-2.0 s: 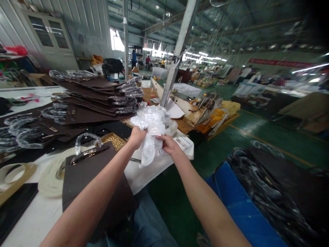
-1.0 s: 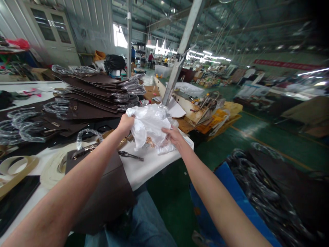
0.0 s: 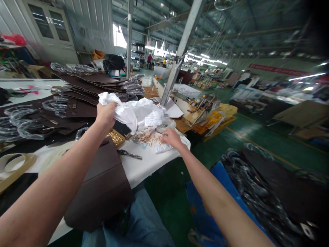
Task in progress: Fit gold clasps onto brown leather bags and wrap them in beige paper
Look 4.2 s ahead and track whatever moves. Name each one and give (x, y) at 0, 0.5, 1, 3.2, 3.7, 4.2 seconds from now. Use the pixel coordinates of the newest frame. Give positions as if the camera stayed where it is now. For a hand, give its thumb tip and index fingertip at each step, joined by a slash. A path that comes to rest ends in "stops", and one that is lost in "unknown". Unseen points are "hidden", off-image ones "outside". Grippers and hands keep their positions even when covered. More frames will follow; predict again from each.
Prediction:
white wrapping paper: (119, 111) (117, 119) (109, 122) outside outside outside
left hand: (121, 105)/(117, 101) (116, 112)/(112, 107) (109, 116)/(106, 112) unknown
right hand: (163, 138)/(164, 136) (164, 124)/(165, 126) (150, 133)/(146, 130) outside outside unknown

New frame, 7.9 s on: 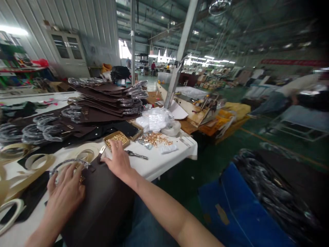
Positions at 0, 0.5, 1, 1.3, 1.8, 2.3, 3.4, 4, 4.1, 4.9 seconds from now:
brown leather bag with beige lining: (97, 202) (93, 202) (92, 204) (94, 203) (94, 211) (94, 216) (91, 224) (97, 223) (97, 222) (100, 222)
small gold clasp piece: hidden hidden hidden (114, 170) (89, 168) (89, 170) (98, 169) (106, 172) (107, 171) (110, 170)
left hand: (81, 184)/(83, 164) (93, 166)/(87, 167) (96, 161)/(91, 161) (97, 155)/(91, 160) (89, 164)/(91, 163) (79, 173)/(72, 176) (98, 180)/(92, 186) (104, 181)/(95, 186) (104, 181)/(96, 186) (107, 180)/(95, 185)
right hand: (105, 156)/(110, 140) (154, 145)/(155, 140) (160, 142)/(158, 143) (121, 167)/(118, 166) (90, 167)/(91, 168) (91, 171)/(87, 168) (100, 172)/(95, 170) (109, 174)/(104, 174) (109, 174)/(105, 174) (113, 172)/(110, 174)

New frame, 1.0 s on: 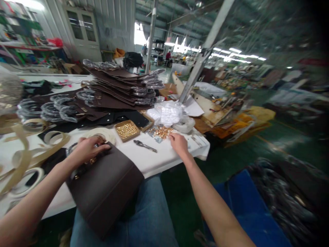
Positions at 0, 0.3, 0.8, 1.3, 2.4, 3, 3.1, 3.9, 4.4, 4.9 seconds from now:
brown leather bag with beige lining: (104, 184) (107, 183) (107, 190) (107, 194) (108, 201) (113, 201) (113, 201) (116, 201) (114, 200) (116, 203)
small gold clasp piece: hidden (128, 157) (104, 151) (104, 153) (114, 154) (121, 158) (122, 157) (125, 156) (126, 155) (125, 161)
left hand: (110, 145)/(105, 145) (111, 140)/(105, 144) (103, 147)/(105, 147) (95, 154)/(88, 155) (113, 164)/(107, 168) (118, 165)/(110, 169) (119, 166)/(111, 169) (121, 165)/(110, 168) (121, 164)/(109, 167) (122, 167)/(113, 170)
right hand: (174, 136)/(171, 137) (135, 155)/(132, 153) (106, 150)/(105, 151) (105, 154)/(101, 151) (116, 157)/(112, 154) (124, 160)/(119, 159) (124, 160)/(120, 159) (128, 159)/(125, 160) (131, 157)/(128, 156) (130, 161)/(127, 163)

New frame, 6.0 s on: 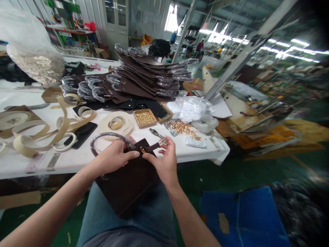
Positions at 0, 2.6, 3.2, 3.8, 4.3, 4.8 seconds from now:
brown leather bag with beige lining: (126, 177) hidden (164, 154) (118, 155) (125, 161) (122, 160)
small metal clasp screw: hidden hidden hidden (149, 126) (113, 139) (110, 141)
right hand: (146, 153)/(165, 136) (177, 135)/(170, 135) unknown

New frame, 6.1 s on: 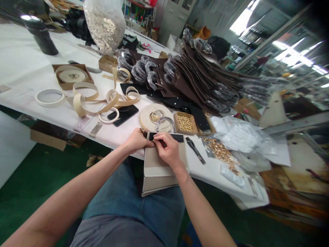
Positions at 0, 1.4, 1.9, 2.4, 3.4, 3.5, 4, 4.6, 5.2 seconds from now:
brown leather bag with beige lining: (163, 163) (165, 165) (166, 165) (166, 165) (167, 165) (167, 165) (168, 165) (168, 166) (173, 166)
right hand: (157, 141)/(155, 141) (158, 140)/(157, 139) (158, 142)/(154, 139) (157, 143)/(154, 144) (159, 145)/(154, 144) (159, 145)/(154, 145) (160, 142)/(157, 142) (160, 141)/(158, 140) (164, 140)/(159, 139)

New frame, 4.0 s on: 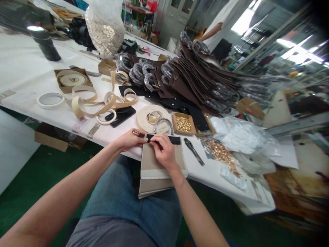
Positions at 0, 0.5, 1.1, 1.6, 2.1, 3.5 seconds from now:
brown leather bag with beige lining: (161, 165) (162, 166) (168, 167) (164, 166) (164, 165) (166, 175)
left hand: (151, 142)/(148, 142) (151, 142)/(152, 141) (158, 142)/(154, 139) (159, 145)/(154, 138) (159, 144)/(155, 138) (148, 155)/(146, 154)
right hand: (154, 143)/(151, 142) (154, 141)/(152, 141) (159, 140)/(153, 139) (160, 145)/(155, 140) (215, 153)/(213, 148) (177, 154)/(176, 146)

